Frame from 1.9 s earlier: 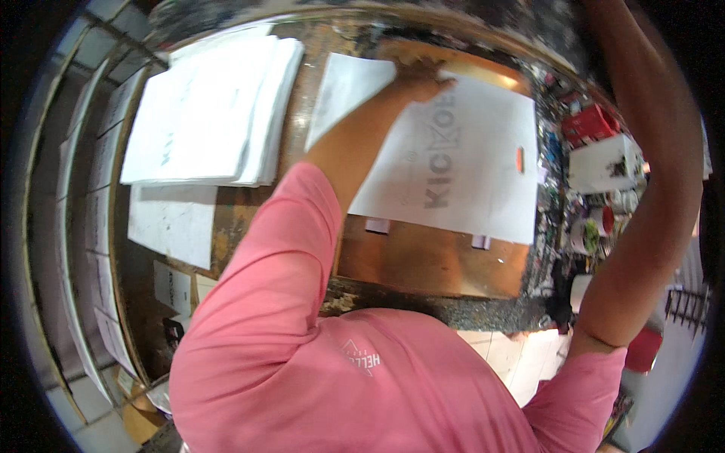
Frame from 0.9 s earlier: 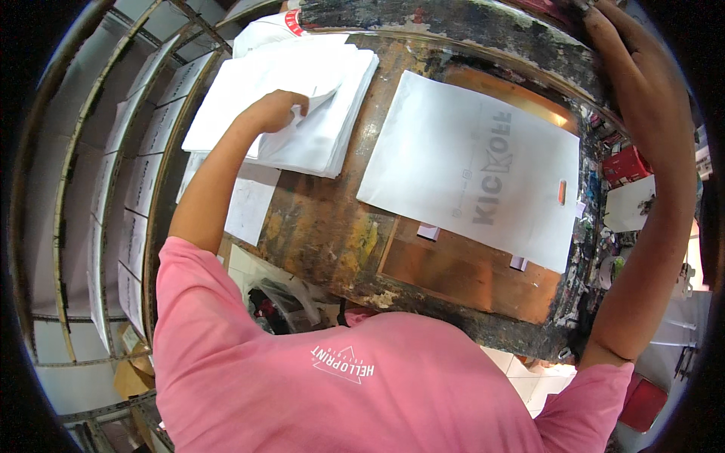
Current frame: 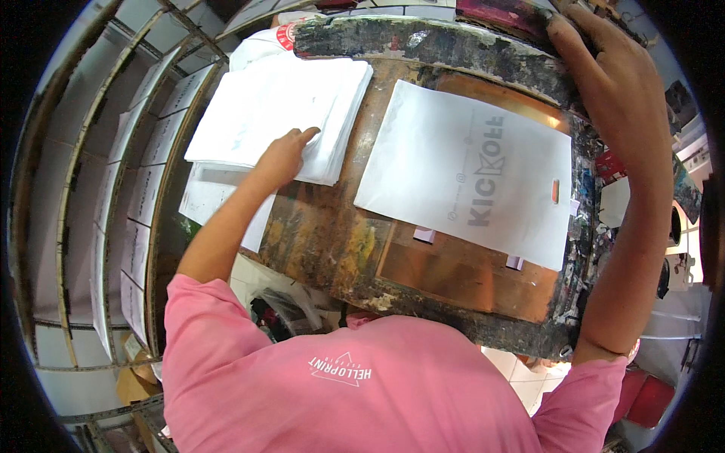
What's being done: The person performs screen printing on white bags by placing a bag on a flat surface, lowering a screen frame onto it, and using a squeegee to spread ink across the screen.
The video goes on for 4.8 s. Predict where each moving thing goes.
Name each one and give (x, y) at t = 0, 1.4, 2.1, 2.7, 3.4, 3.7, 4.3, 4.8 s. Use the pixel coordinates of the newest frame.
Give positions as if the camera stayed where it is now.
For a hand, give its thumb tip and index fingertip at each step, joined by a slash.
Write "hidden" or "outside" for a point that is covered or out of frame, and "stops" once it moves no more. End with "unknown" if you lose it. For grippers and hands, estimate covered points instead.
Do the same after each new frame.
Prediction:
ink-stained screen printing frame: (442, 41) (474, 180) (474, 179) (502, 147) (480, 43) (476, 54) (530, 59) (534, 75)
wooden squeegee: (527, 16) (486, 156) (496, 121) (541, 144) (531, 62) (520, 23) (530, 17) (540, 39)
white KICKOFF bag: (470, 170) (470, 170) (470, 170) (470, 170) (484, 157) (482, 147) (274, 146) (371, 130)
left hand: (295, 157)/(310, 136) (333, 255)/(381, 259) (321, 262)/(379, 255) (289, 211)/(382, 158) (427, 204)/(409, 172) (368, 168)/(357, 142) (179, 148)/(170, 132) (404, 138)/(384, 119)
right hand: (551, 17)/(567, 52) (470, 165)/(477, 150) (475, 123)/(488, 117) (526, 150)/(548, 142) (559, 23)/(586, 60) (554, 22)/(581, 58) (559, 12)/(588, 64) (545, 19)/(574, 80)

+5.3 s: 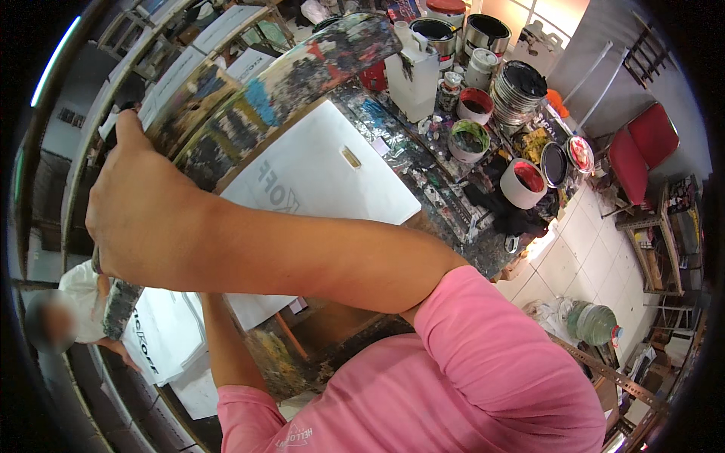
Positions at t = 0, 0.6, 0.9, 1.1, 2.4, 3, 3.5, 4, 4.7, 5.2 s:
ink-stained screen printing frame: (255, 108) (259, 107) (258, 110) (253, 108) (151, 248) (282, 227) (300, 213) (292, 220) (165, 272) (122, 257)
wooden squeegee: (176, 119) (177, 117) (177, 120) (173, 121) hidden (340, 292) (262, 160) (272, 175) (146, 232) (104, 223)
white KICKOFF bag: (300, 193) (300, 193) (300, 193) (300, 193) (300, 193) (300, 193) (300, 193) (300, 193) (300, 193) (290, 226)
left hand: (225, 250)/(210, 250) (217, 263)/(210, 265) (218, 265)/(212, 268) (219, 267)/(213, 270) (260, 307)/(241, 291) (258, 359)/(296, 329) (267, 374)/(298, 342) (266, 377)/(287, 345) (256, 329)/(220, 289) (280, 296)/(246, 289)
right hand: (135, 240)/(136, 224) (130, 238)/(132, 226) (132, 241)/(134, 229) (130, 238)/(130, 226) (117, 188)/(143, 173) (336, 311)/(323, 291) (253, 179)/(255, 164) (259, 197)/(266, 179) (139, 246)/(152, 209) (99, 214)/(127, 182)

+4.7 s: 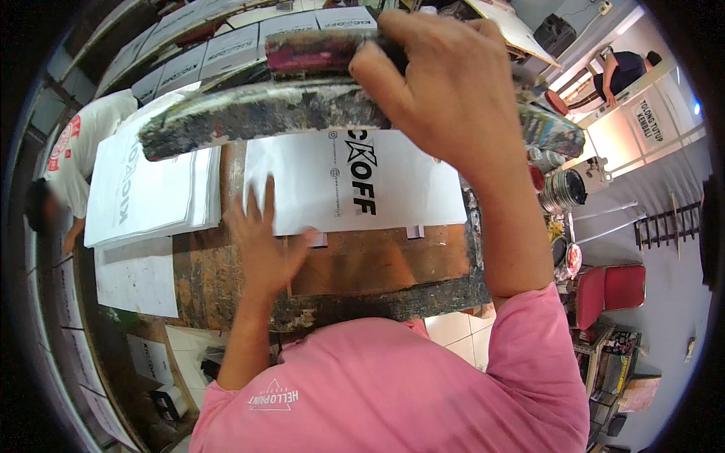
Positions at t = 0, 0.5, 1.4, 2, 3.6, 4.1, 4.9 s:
ink-stained screen printing frame: (340, 104) (299, 41) (315, 62) (354, 165) (302, 95) (284, 60) (274, 80)
wooden squeegee: (379, 57) outside (384, 11) (371, 242) hidden hidden (366, 23)
white KICKOFF bag: (351, 176) (347, 168) (169, 187) (112, 140) (112, 140) (112, 140) hidden
white KICKOFF bag: hidden hidden (340, 149) (340, 149) (340, 149) (335, 148) (162, 193)
left hand: (302, 238)/(268, 177) (312, 222)/(278, 195) (101, 215)/(88, 197) (240, 281)/(285, 269) (317, 252)/(275, 217) (296, 181)/(272, 160) (107, 203)/(89, 188)
right hand: (369, 57)/(400, 50) outside/(404, 9) outside/(418, 7) (354, 256)/(354, 232) (364, 30)/(406, 43) outside/(390, 13) (381, 29)/outside

